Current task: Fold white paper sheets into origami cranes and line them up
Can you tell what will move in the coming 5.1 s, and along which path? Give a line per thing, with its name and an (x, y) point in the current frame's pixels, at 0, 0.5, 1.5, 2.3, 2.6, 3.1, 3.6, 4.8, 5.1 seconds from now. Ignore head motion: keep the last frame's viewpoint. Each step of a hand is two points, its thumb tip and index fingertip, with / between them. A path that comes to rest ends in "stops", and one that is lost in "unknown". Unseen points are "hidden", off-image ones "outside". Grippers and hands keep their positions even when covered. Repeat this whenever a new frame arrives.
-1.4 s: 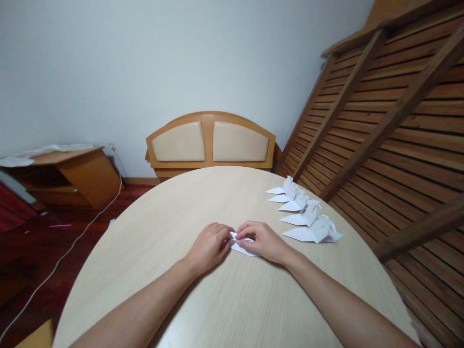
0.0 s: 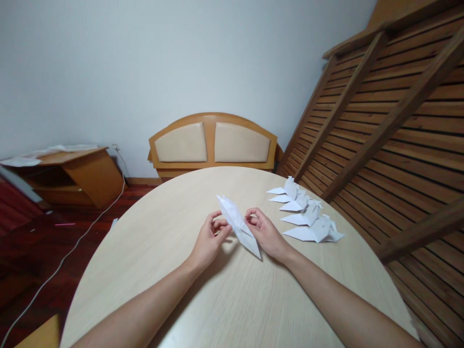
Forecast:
white origami paper crane: (239, 226) (235, 229) (237, 233) (243, 256) (243, 262) (246, 267) (246, 273) (236, 235) (234, 234)
left hand: (232, 224)/(226, 215) (236, 230)/(226, 234) (236, 226)/(235, 226) (251, 250)/(245, 256) (252, 257)/(246, 263) (256, 262)/(247, 268) (255, 271)/(245, 275) (236, 227)/(234, 236) (235, 227)/(233, 231)
right hand: (241, 222)/(244, 219) (236, 226)/(236, 228) (237, 226)/(238, 214) (243, 221)/(244, 224) (245, 218)/(248, 224) (249, 216)/(251, 224) (263, 205)/(255, 211) (241, 229)/(244, 219) (239, 237)/(235, 227)

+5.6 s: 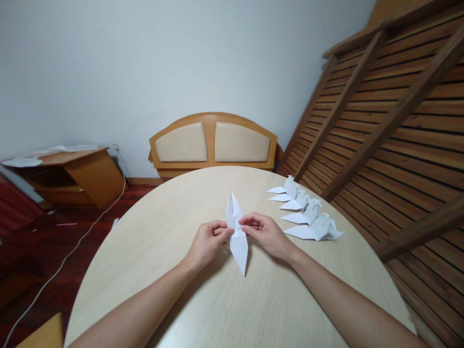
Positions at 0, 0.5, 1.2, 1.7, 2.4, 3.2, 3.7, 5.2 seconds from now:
left hand: (238, 229)/(234, 231) (238, 231)/(233, 230) (233, 226)/(231, 226) (233, 227)/(231, 226) (234, 233)/(235, 228) (234, 226)/(228, 223) (232, 225)/(230, 226) (228, 230)/(235, 226)
right hand: (240, 227)/(238, 224) (239, 233)/(237, 224) (243, 237)/(235, 227) (245, 235)/(235, 228) (244, 229)/(240, 228) (240, 229)/(246, 223) (237, 236)/(234, 227) (239, 229)/(236, 223)

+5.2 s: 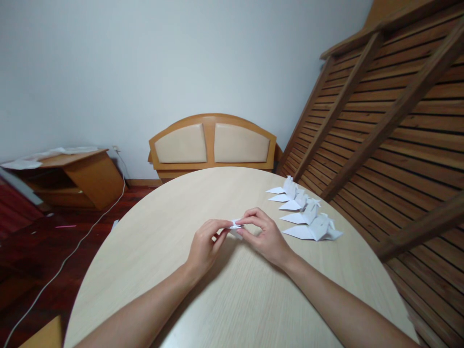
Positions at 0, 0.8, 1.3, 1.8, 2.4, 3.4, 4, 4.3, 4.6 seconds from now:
left hand: (227, 230)/(234, 227) (234, 232)/(236, 230) (236, 230)/(231, 225) (238, 231)/(231, 231) (235, 227)/(229, 229) (236, 228)/(229, 230) (237, 229)/(229, 228) (234, 228)/(226, 225) (233, 229)/(233, 228)
right hand: (238, 229)/(235, 223) (238, 230)/(238, 228) (240, 230)/(239, 220) (239, 229)/(242, 210) (239, 229)/(240, 215) (237, 233)/(239, 222) (236, 235)/(241, 215) (238, 230)/(240, 222) (241, 229)/(236, 228)

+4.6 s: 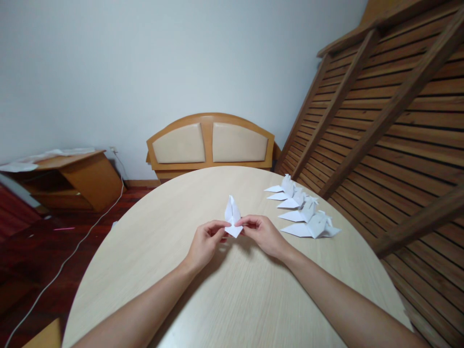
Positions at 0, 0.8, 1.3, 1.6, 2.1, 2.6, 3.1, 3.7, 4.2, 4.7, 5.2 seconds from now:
white origami paper crane: (233, 220) (233, 229) (234, 230) (234, 230) (234, 227) (233, 225) (232, 221) (232, 222) (233, 224) (234, 227) (238, 223)
right hand: (238, 228)/(234, 227) (239, 227)/(234, 228) (236, 229)/(237, 212) (237, 230)/(241, 216) (236, 231)/(236, 217) (235, 231)/(234, 218) (239, 230)/(231, 221) (238, 229)/(231, 226) (237, 228)/(235, 227) (236, 227)/(233, 221) (238, 221)/(239, 215)

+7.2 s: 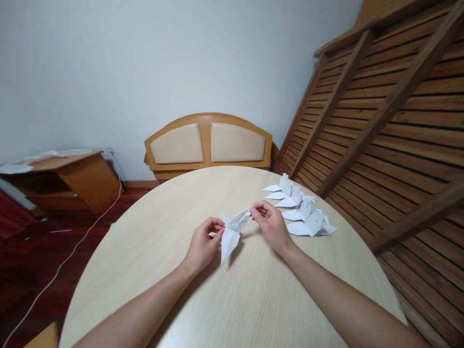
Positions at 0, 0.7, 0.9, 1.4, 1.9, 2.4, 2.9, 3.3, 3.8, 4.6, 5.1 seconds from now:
white origami paper crane: (232, 231) (232, 231) (232, 231) (232, 232) (232, 232) (232, 233) (232, 233) (232, 234) (233, 236) (233, 237) (232, 244)
right hand: (249, 207)/(251, 211) (247, 209)/(243, 210) (245, 210)/(243, 212) (246, 209)/(244, 210) (245, 210)/(245, 210) (245, 213)/(241, 214) (245, 214)/(239, 213) (245, 216)/(240, 216) (241, 218)/(242, 212) (241, 216)/(240, 213) (234, 228)/(231, 227)

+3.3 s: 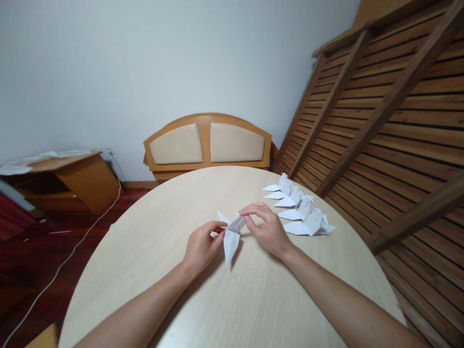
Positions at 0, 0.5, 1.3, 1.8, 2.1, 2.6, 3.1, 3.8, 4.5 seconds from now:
white origami paper crane: (232, 234) (233, 236) (233, 237) (231, 243) (232, 245) stops
right hand: (244, 216)/(239, 215) (241, 217)/(242, 212) (240, 216)/(240, 213) (234, 227)/(231, 226) (232, 231)/(228, 231) stops

